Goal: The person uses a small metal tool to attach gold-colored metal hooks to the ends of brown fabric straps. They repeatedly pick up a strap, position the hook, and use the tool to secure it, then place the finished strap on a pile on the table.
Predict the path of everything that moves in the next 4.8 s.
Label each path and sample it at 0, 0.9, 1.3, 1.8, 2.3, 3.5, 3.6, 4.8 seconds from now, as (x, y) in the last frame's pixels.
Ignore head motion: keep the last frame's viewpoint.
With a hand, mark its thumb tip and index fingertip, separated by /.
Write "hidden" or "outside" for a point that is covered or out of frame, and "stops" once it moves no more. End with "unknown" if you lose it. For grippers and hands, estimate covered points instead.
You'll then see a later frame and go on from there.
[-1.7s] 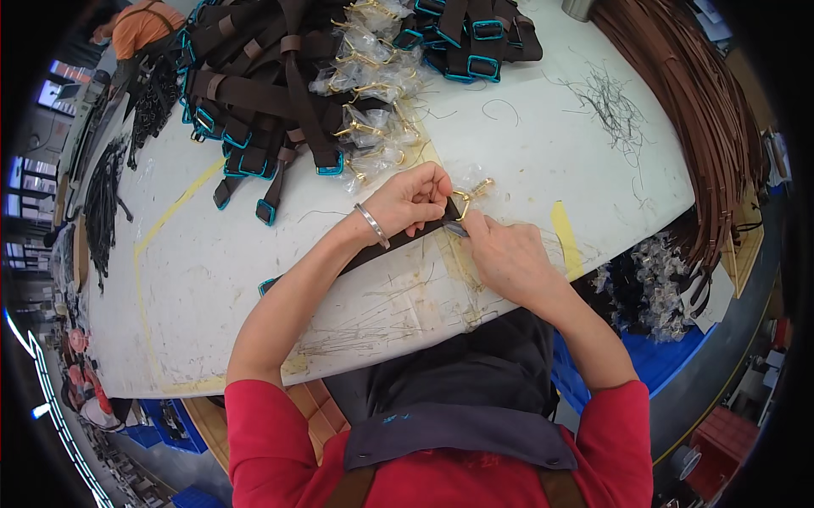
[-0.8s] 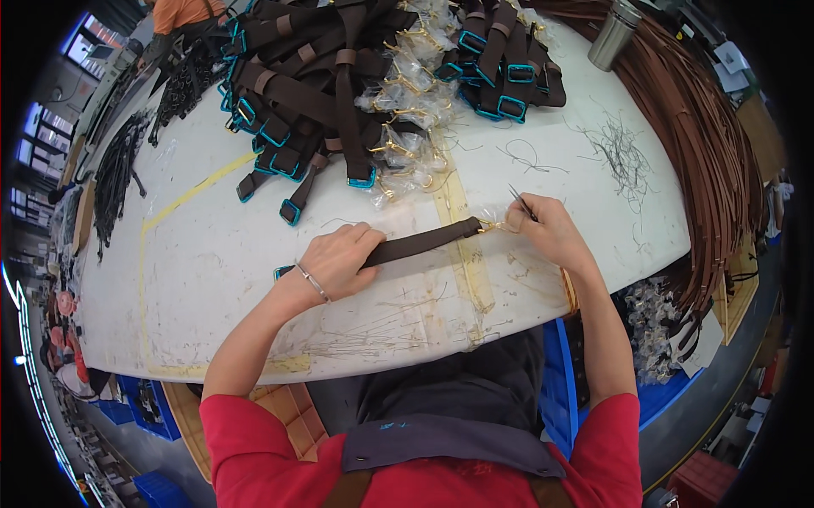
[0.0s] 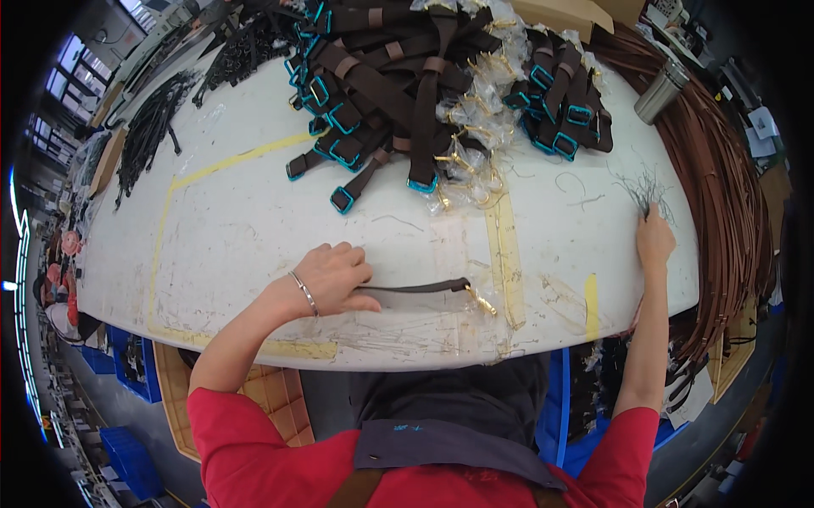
small metal thread snips: (647, 212) (539, 184) (526, 219) (526, 220) (509, 205) (498, 235) (498, 235) (522, 287)
brown strap with gold hook and teal buckle: (427, 99) (421, 221) (402, 242) (403, 251) (391, 261) (398, 259) stops
left hand: (372, 294)/(359, 279) (398, 237)/(386, 252) (419, 222)/(410, 204) (467, 241)/(456, 222) (466, 249)/(461, 242) (469, 236)/(469, 236) (469, 236)/(469, 235) (536, 184)/(535, 168)
right hand: (642, 213)/(645, 201) (519, 166)/(507, 164) (510, 230)/(526, 210) (522, 230)/(526, 234) (508, 217)/(518, 213) (504, 242)/(503, 232) (504, 242)/(503, 232) (522, 297)/(525, 279)

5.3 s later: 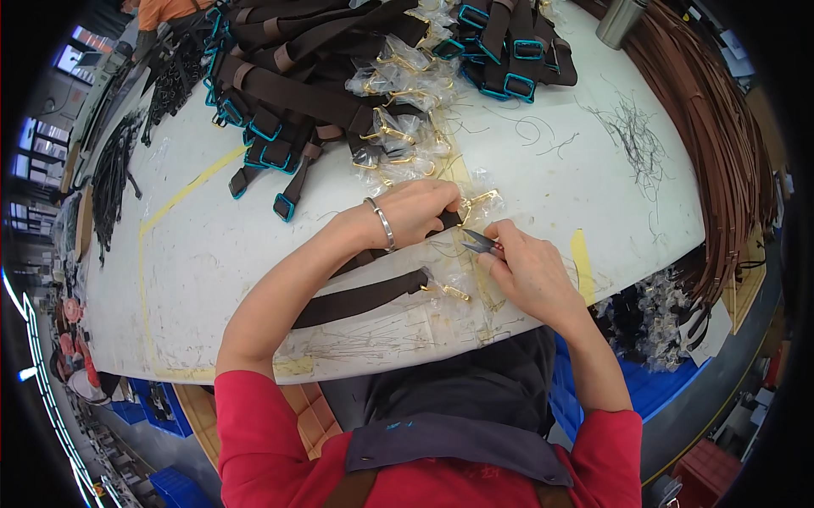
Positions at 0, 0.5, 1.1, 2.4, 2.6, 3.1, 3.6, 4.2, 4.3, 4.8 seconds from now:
small metal thread snips: (486, 244) (473, 234) (469, 232) (462, 236) (463, 235) (491, 212) (484, 203) (490, 196) (492, 195) (465, 221)
left hand: (438, 229)/(444, 211) (442, 222)/(444, 215) (451, 213)/(456, 202) (439, 224)/(433, 216) (442, 223)/(435, 216) (398, 250)/(407, 223) (407, 231)/(404, 223) (432, 222)/(432, 215) (427, 217)/(429, 212) (430, 201)/(430, 200)
right hand: (484, 257)/(495, 240) (475, 248)/(492, 237) (474, 245)/(488, 237) (476, 247)/(483, 238) (479, 249)/(482, 239) (490, 220)/(498, 199) (481, 212)/(496, 200) (478, 206)/(496, 200) (478, 204)/(498, 192) (472, 231)/(485, 223)

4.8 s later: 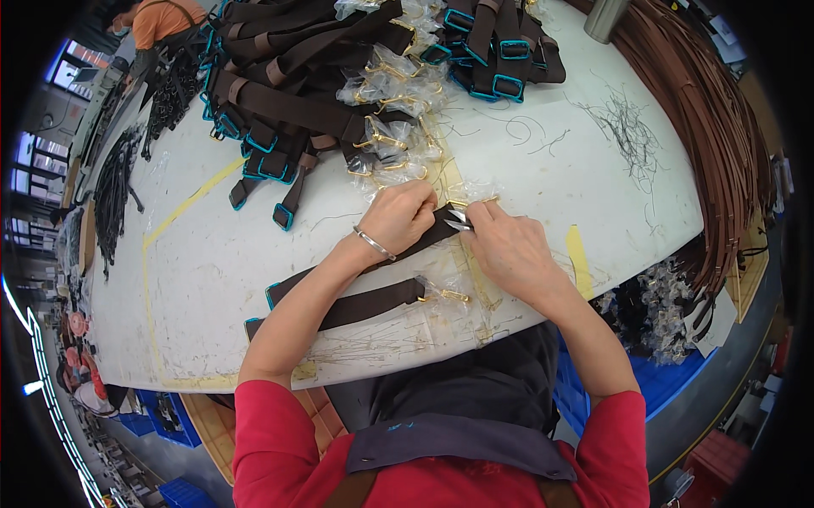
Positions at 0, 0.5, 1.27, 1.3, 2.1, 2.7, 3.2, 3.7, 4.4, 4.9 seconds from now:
small metal thread snips: (462, 222) (456, 218) (456, 217) (456, 217) (450, 219) (494, 246) (481, 251) (479, 247) (469, 241) (468, 242)
left hand: (427, 205)/(427, 203) (430, 206)/(430, 205) (429, 207)/(428, 206) (429, 207)/(429, 207) (428, 207)/(428, 207) (462, 194)/(460, 198) (449, 251)/(438, 220) (454, 231)/(441, 226) (452, 221)/(439, 224) (452, 224)/(442, 224)
right hand: (469, 233)/(482, 223) (465, 229)/(476, 219) (463, 226)/(474, 215) (463, 226)/(474, 216) (456, 227)/(469, 216) (496, 257)/(506, 242) (484, 263)/(496, 248) (482, 259)/(495, 248) (483, 254)/(487, 248) (481, 255)/(486, 246)

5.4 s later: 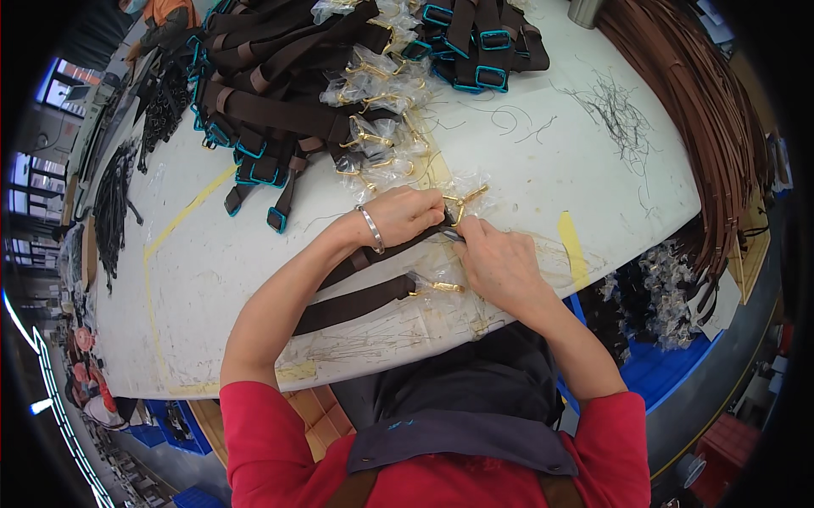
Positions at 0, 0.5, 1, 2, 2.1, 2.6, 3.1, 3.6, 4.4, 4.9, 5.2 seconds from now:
small metal thread snips: (454, 235) (495, 196) (539, 196) (502, 143) (453, 209) (485, 149) (452, 144) (410, 182) (520, 155) (458, 175) (454, 186)
brown strap with gold hook and teal buckle: (359, 259) (359, 255) (360, 236) (358, 279) stops
brown strap with gold hook and teal buckle: (270, 112) (270, 112) (270, 112) (270, 112) (270, 112) (264, 112) (264, 112) (307, 223) (344, 232) stops
left hand: (442, 216)/(430, 219) (447, 196)/(439, 158) (327, 254)/(341, 230) unknown
right hand: (466, 247)/(474, 237) (481, 205)/(494, 182) (517, 207)/(531, 206) (487, 151)/(499, 143) (452, 209)/(460, 189) (481, 152)/(482, 135) (421, 161)/(428, 113) (413, 211)/(395, 161) (515, 161)/(523, 148) (467, 189)/(459, 174) (462, 198)/(455, 186)

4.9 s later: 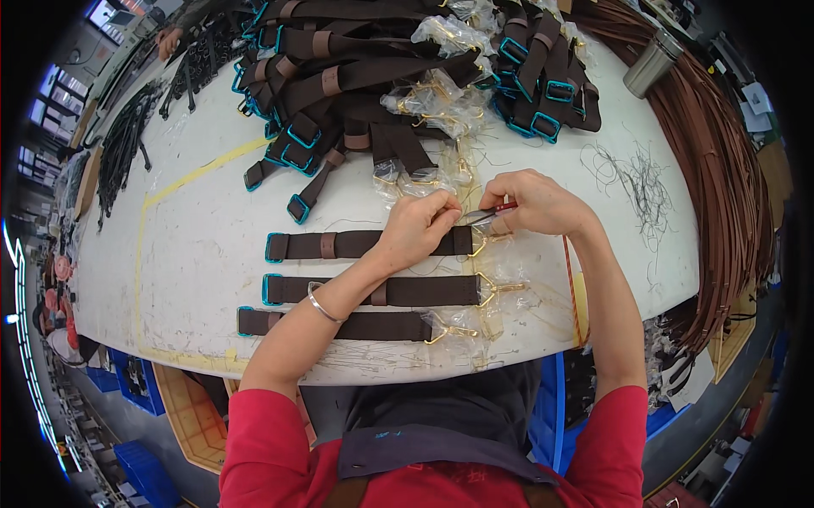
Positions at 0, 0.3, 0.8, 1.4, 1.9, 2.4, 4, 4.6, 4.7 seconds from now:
small metal thread snips: (491, 212) (484, 221) (485, 221) (475, 217) (476, 211) (475, 220) (489, 251) (482, 249) (482, 249)
left hand: (454, 213)/(454, 212) (456, 215)/(457, 214) (456, 213)/(457, 211) (453, 208)/(454, 206) (452, 207)/(452, 205) (451, 206)/(451, 204) (457, 237)/(456, 230) (466, 231)/(469, 217) (466, 230)/(470, 217)
right hand: (497, 228)/(492, 211) (489, 235)/(485, 221) (488, 235)/(486, 222) (481, 233)/(479, 218) (486, 226)/(483, 210) (483, 236)/(479, 219) (489, 265)/(498, 249) stops

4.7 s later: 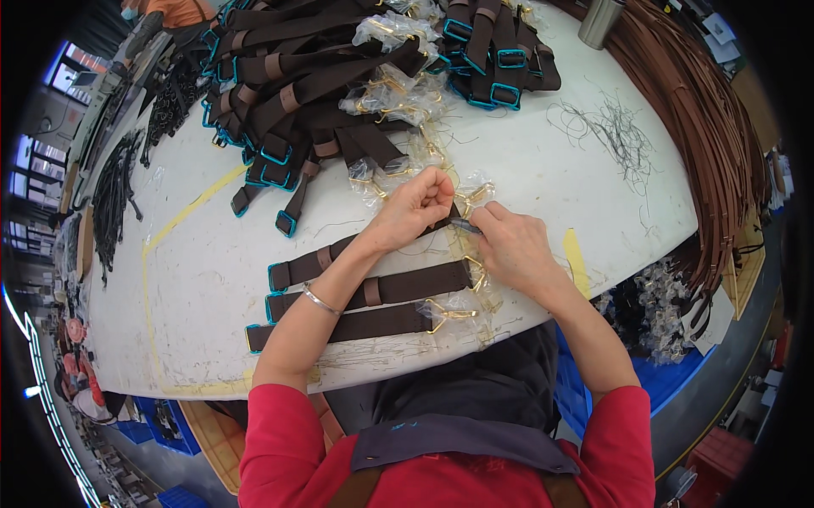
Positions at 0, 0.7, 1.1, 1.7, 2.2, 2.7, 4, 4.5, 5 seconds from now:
small metal thread snips: (467, 226) (461, 227) (536, 192) (487, 200) (483, 185) (485, 190) (451, 211) stops
left hand: (448, 212)/(448, 197) (447, 208)/(447, 194) (443, 211)/(437, 194) (406, 219)/(415, 211) (410, 219)/(409, 212) (432, 207)/(430, 199) (434, 200)/(434, 193) stops
right hand: (478, 236)/(482, 227) (471, 238)/(476, 226) (530, 178)/(524, 180) (484, 213)/(485, 185) (479, 200)/(483, 193) (478, 200)/(490, 190) (458, 221)/(469, 216) stops

